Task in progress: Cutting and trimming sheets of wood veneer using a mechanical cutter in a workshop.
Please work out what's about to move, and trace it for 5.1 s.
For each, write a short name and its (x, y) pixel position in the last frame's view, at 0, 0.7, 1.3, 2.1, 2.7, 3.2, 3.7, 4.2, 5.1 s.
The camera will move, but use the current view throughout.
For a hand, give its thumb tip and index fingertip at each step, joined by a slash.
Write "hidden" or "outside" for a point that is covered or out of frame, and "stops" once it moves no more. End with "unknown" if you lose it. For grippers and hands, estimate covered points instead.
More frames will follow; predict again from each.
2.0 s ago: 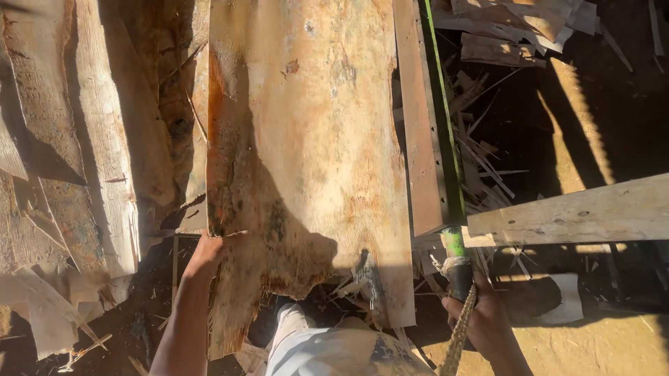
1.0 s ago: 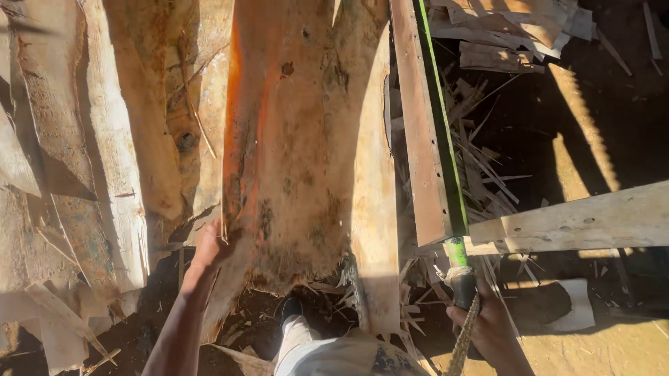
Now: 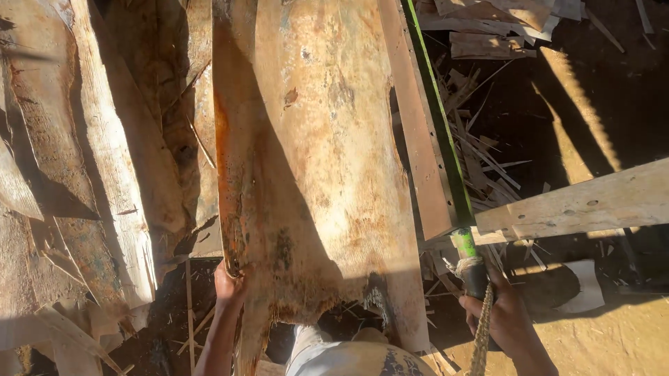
wide wood veneer sheet: (314, 162) (314, 146) (313, 148) (310, 144) (308, 141) (315, 140) (317, 121) (312, 102) (323, 98)
green cutter blade lever: (431, 131) (427, 131) (428, 129) (419, 130) (417, 131) (415, 139) (428, 132) (422, 129) (431, 146)
left hand: (245, 263)/(246, 257) (229, 227)/(243, 224) (222, 227)/(236, 230) (223, 230)/(236, 229) (240, 239)/(243, 232) (258, 244)/(256, 240) (258, 215)/(250, 207) (249, 191)/(242, 183) (258, 190)/(239, 184)
right hand: (461, 298)/(470, 266) (455, 295)/(472, 261) (459, 296)/(466, 268) (452, 298)/(464, 259) (450, 297)/(458, 270) (438, 297)/(460, 261) (452, 288)/(474, 250) (448, 296)/(467, 260) (446, 285)/(458, 268)

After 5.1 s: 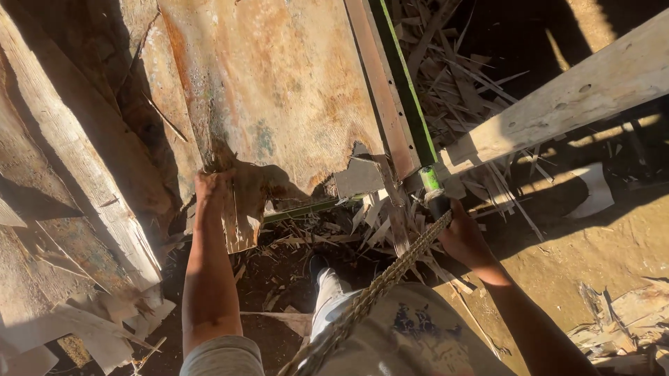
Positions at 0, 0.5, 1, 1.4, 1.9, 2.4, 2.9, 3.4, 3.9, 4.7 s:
wide wood veneer sheet: (274, 57) (283, 79) (278, 84) (263, 107) (259, 110) (259, 116) (234, 124) (164, 87) (125, 113) (136, 101)
green cutter blade lever: (389, 84) (385, 109) (412, 94) (384, 67) (384, 67) (384, 67) (384, 67) (384, 67) (384, 67) (388, 42)
left hand: (233, 172)/(213, 170) (227, 185)/(208, 186) (233, 183)/(208, 181) (236, 238)/(222, 233) (307, 201)/(276, 190) (358, 145)/(337, 135) (207, 85)/(207, 93) (105, 167)/(89, 155) (244, 174)/(245, 172) (215, 164)/(219, 175)
right hand: (431, 225)/(442, 205) (408, 238)/(422, 224) (452, 224)/(456, 207) (400, 258)/(398, 236) (399, 244)/(399, 247) (382, 267)/(378, 254) (383, 285)/(368, 283) (409, 282)/(395, 273) (459, 246)/(437, 244) (454, 205)/(451, 189)

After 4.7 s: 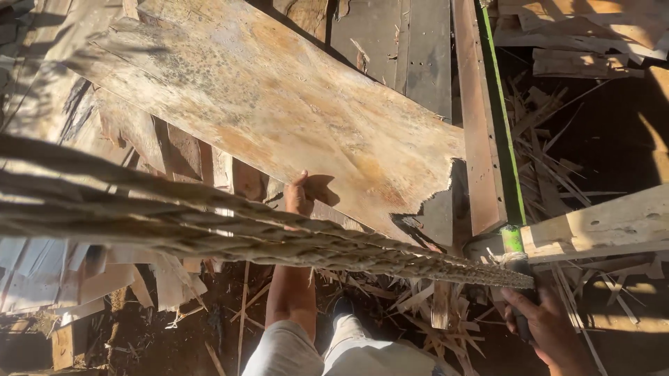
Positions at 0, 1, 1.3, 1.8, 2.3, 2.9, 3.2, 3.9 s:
wide wood veneer sheet: (267, 110) (274, 121) (280, 110) (271, 105) (281, 114) (274, 107) (277, 91) (271, 113)
green cutter blade lever: (487, 125) (490, 142) (486, 144) (482, 143) (477, 149) (487, 155) (483, 153) (468, 139)
left hand: (298, 176)/(299, 186) (298, 173)/(305, 180) (324, 161)/(328, 165) (345, 162)/(348, 168) (345, 164)/(348, 171) (268, 171)/(247, 174) (267, 156)/(250, 150) (265, 166)/(237, 169)
right hand: (506, 289)/(506, 274) (498, 296)/(500, 279) (490, 296)/(498, 277) (485, 298)/(496, 281) (482, 298)/(499, 281) (486, 299)/(497, 286) (486, 309)/(503, 289) (486, 305)/(504, 289)

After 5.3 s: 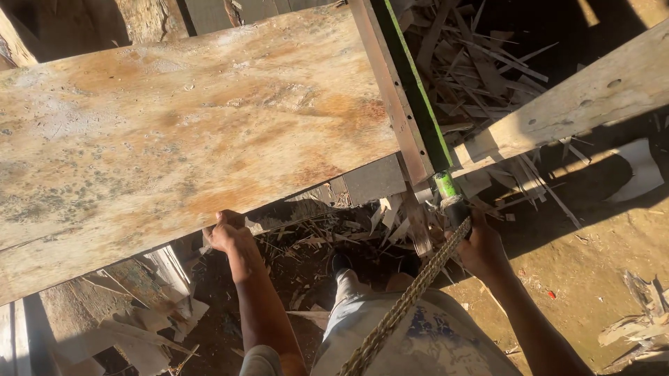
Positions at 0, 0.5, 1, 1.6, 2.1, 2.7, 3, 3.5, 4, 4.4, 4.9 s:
wide wood veneer sheet: (178, 136) (174, 150) (164, 138) (163, 153) (221, 226) (221, 226) (221, 226) (221, 226) (221, 226) (221, 226) (182, 180)
green cutter blade lever: (399, 84) (396, 89) (399, 81) (387, 87) (382, 64) (400, 97) (419, 96) (401, 100) (420, 99) (413, 98) (413, 82)
left hand: (219, 213)/(200, 218) (199, 215)/(209, 213) (193, 203)/(208, 200) (197, 204)/(200, 200) (299, 197)/(293, 188) (533, 231)/(502, 231) (574, 219)/(529, 212) (529, 225)/(488, 231) (589, 213)/(542, 215) (573, 220)/(531, 214) (339, 191)/(342, 194)
right hand: (448, 231)/(464, 212) (455, 231)/(464, 207) (452, 223)/(461, 207) (438, 233)/(455, 209) (445, 223)/(456, 199) (452, 242)/(465, 214) (477, 245)/(485, 221) (480, 237)/(482, 217) (474, 244)/(478, 229) (467, 242)/(475, 240) (473, 244)/(482, 215)

